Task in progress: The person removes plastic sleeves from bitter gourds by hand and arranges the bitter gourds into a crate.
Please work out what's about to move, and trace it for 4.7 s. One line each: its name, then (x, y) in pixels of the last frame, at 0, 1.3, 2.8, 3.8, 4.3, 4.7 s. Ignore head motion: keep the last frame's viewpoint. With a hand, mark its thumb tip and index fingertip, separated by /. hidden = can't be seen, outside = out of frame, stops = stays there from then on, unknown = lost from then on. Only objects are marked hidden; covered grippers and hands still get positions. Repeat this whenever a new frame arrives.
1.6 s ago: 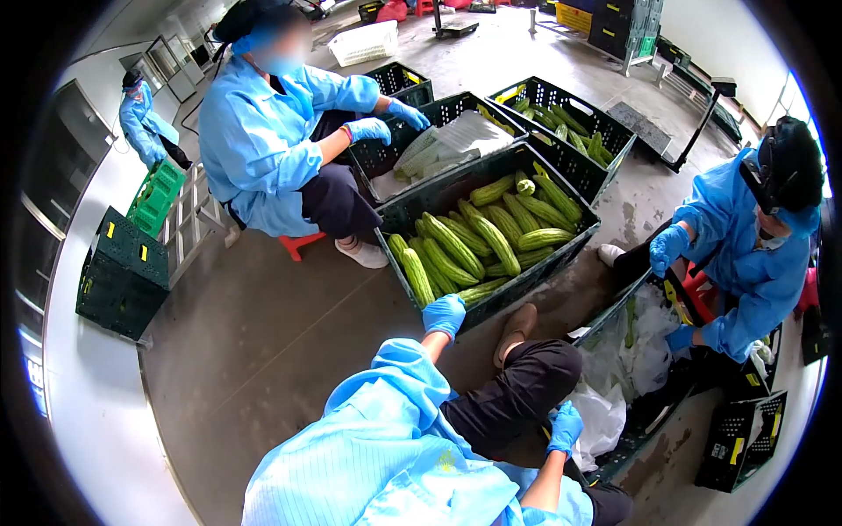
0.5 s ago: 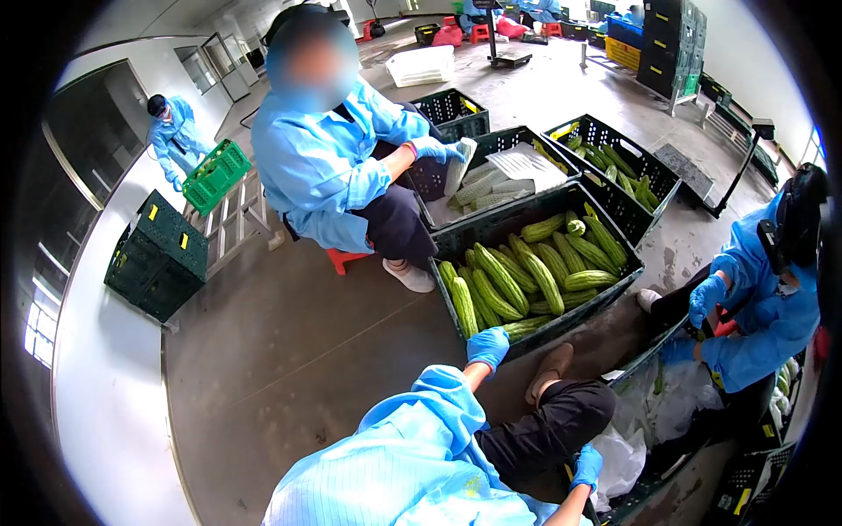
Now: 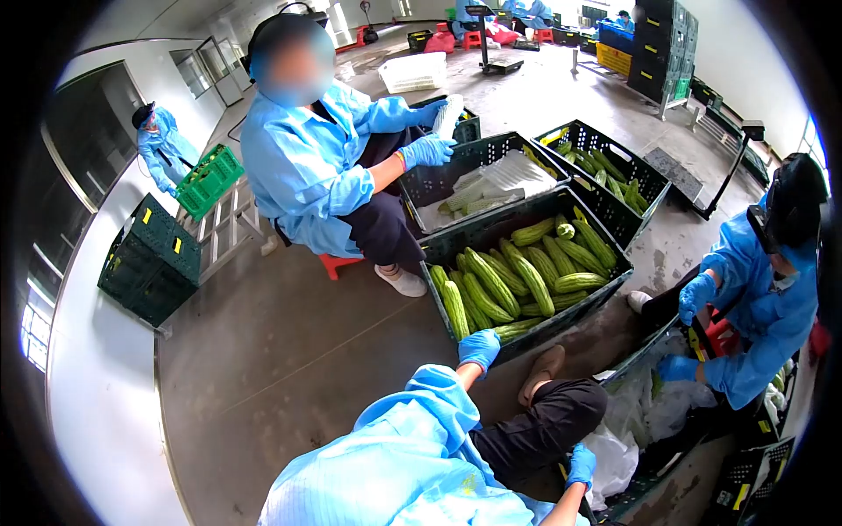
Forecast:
left hand: (494, 334)/(492, 338) (493, 335)/(493, 337) (496, 335)/(499, 338) (502, 339)/(494, 344) (506, 321)/(502, 313) (524, 192)/(497, 155)

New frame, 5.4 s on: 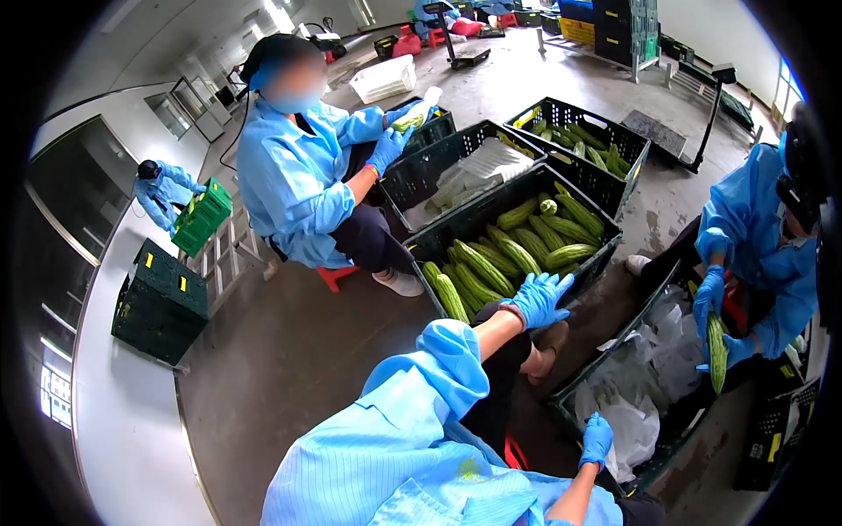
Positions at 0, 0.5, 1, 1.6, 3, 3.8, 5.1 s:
crumpled white plastic sleeve: (629, 430) (629, 430) (629, 430) (629, 430) (629, 430) (612, 434) (626, 433)
left hand: (566, 315)/(570, 275) (538, 221)/(513, 178) (502, 194)/(475, 151) (574, 405)/(578, 372) (584, 372)/(588, 363) stops
right hand: (596, 414)/(591, 424) (597, 413)/(592, 423) (594, 414)/(591, 423) (632, 440)/(626, 437) (616, 440)/(613, 448) (615, 408)/(639, 402) (623, 395)/(624, 392)

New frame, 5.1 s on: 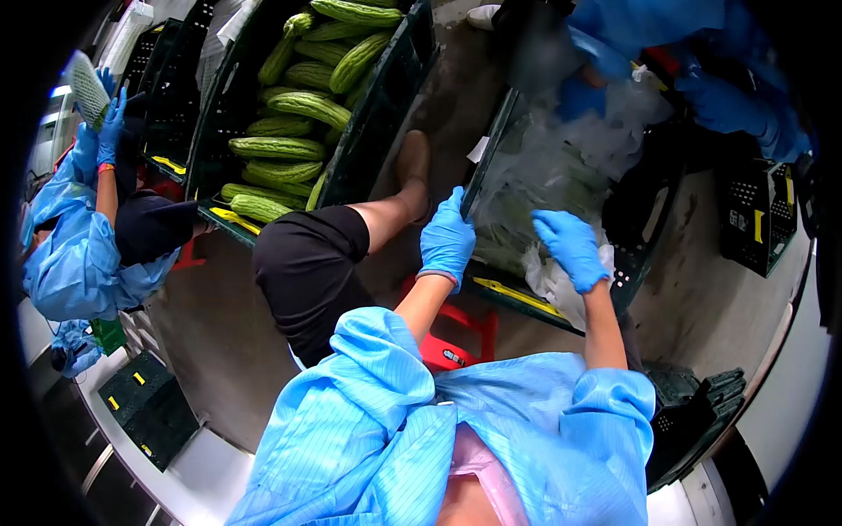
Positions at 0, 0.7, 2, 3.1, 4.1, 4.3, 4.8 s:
green bitter gourd: hidden hidden hidden (557, 332) (350, 263) (404, 250) (419, 267)
translucent white plastic sleeve: hidden hidden (589, 274) (568, 335) (367, 265) (434, 258) (441, 271)
crumpled white plastic sleeve: (559, 280) (588, 264) stops
left hand: (463, 214)/(457, 190) (468, 213)/(461, 191) (465, 213)/(458, 193) (491, 308)/(501, 291) (374, 283)/(358, 243) (360, 251)/(375, 221) (395, 247)/(407, 215)
right hand: (534, 227)/(535, 216) (454, 232)/(454, 211) (578, 264)/(583, 256) (619, 353)/(616, 329) (549, 321)/(577, 297) (564, 324)/(594, 307) (529, 351)/(529, 330)

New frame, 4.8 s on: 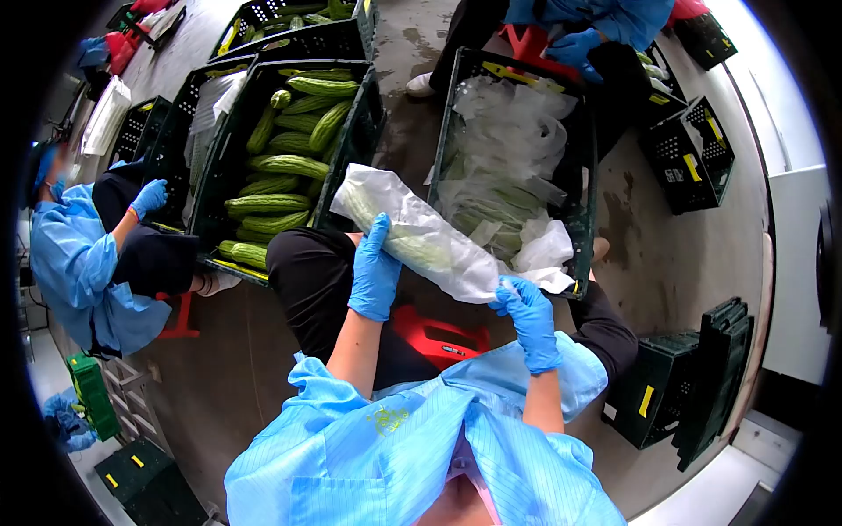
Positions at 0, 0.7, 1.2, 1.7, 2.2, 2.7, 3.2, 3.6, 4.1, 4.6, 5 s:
green bitter gourd: (401, 237) (390, 229) (381, 224) (419, 241) (467, 284) (435, 266) (460, 267) (494, 273) hidden hidden hidden
translucent white plastic sleeve: (418, 237) (408, 229) (394, 221) (434, 236) (480, 278) (461, 259) (480, 261) (510, 273) (520, 301) (494, 294) (489, 276)
left hand: (382, 219)/(386, 205) (363, 213)/(366, 201) (371, 223)/(368, 207) (406, 236)/(401, 219) (453, 281)/(465, 278) (407, 260)/(423, 252) (416, 263)/(428, 259) (455, 285)/(478, 305) (507, 290)/(505, 284) (476, 290)/(477, 292) (466, 287)/(468, 288)
right hand: (508, 286)/(504, 278) (528, 287)/(528, 276) (503, 253)/(489, 268) (541, 271)/(534, 267) (575, 271)/(572, 281) (547, 258)/(546, 268) (578, 269)/(572, 264) (595, 274)/(589, 270) (560, 273)/(553, 274) (524, 265)/(520, 265) (488, 297)/(487, 291)

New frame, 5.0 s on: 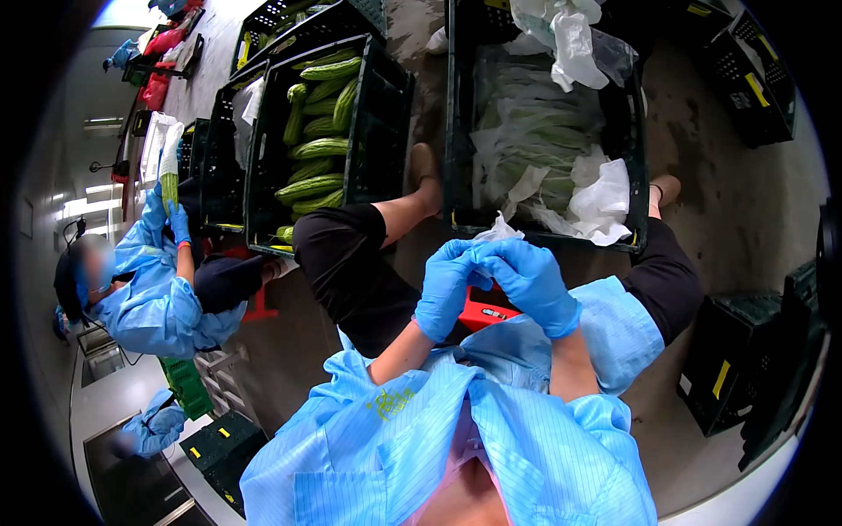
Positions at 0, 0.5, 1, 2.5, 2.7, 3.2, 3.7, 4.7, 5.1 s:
green bitter gourd: hidden hidden hidden hidden hidden hidden hidden (430, 284) (408, 312)
translucent white plastic sleeve: (499, 234) (481, 253) hidden (460, 282) (463, 280) (465, 290) (431, 303) (430, 284) (424, 305)
left hand: (477, 248)/(483, 248) (487, 270)/(487, 270) (475, 261)/(476, 249) (461, 247)/(471, 249) (462, 246)/(470, 250) (459, 254)/(464, 263) (347, 337)/(345, 297) (331, 280)/(324, 281) (357, 378)/(331, 361)
right hand: (490, 261)/(490, 253) (493, 281)/(496, 281) (482, 291)/(493, 286) (382, 291)/(386, 275) (387, 293)/(389, 276) (398, 291)/(396, 272) (420, 288)/(415, 266) (508, 301)/(500, 279) (484, 284)/(476, 267)

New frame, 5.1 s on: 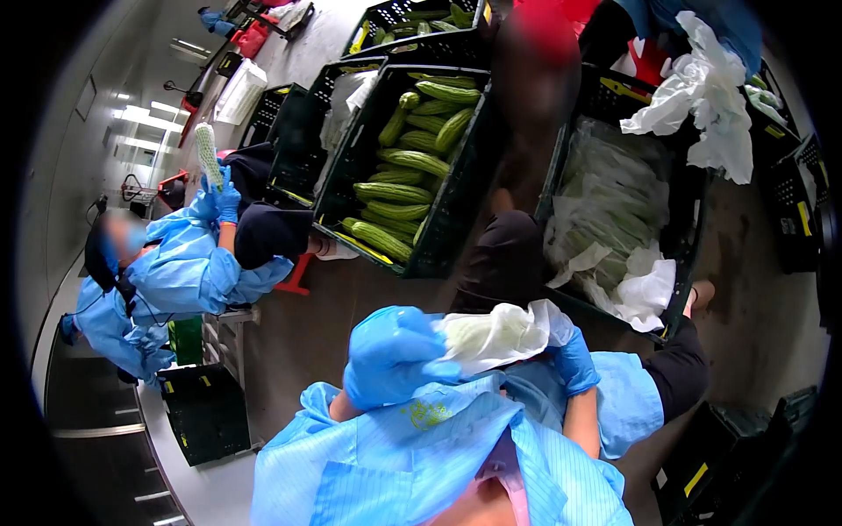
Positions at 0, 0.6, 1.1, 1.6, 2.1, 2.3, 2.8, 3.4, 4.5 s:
green bitter gourd: (484, 337) (490, 321) (488, 336) (489, 339) (493, 346) (519, 332) (651, 293) (612, 286) (603, 310)
translucent white plastic sleeve: (500, 335) (443, 315) (382, 317) (330, 265) (285, 243) (288, 183) (579, 211) (548, 220) (548, 220)
left hand: (453, 378)/(433, 359) (338, 314)/(353, 305) (241, 295)/(228, 265) (229, 228)/(238, 198) (174, 233)/(196, 173) (130, 211)/(162, 131) (630, 280)/(635, 259) (607, 296)/(614, 263) (591, 254)/(626, 263)
right hand: (540, 333)/(536, 317) (539, 333)/(534, 318) (541, 331)/(525, 321) (525, 360)/(520, 322) (536, 361)/(531, 327) (577, 341)/(554, 332) (655, 347)/(630, 337) (607, 332)/(582, 318) (629, 378)/(600, 357)

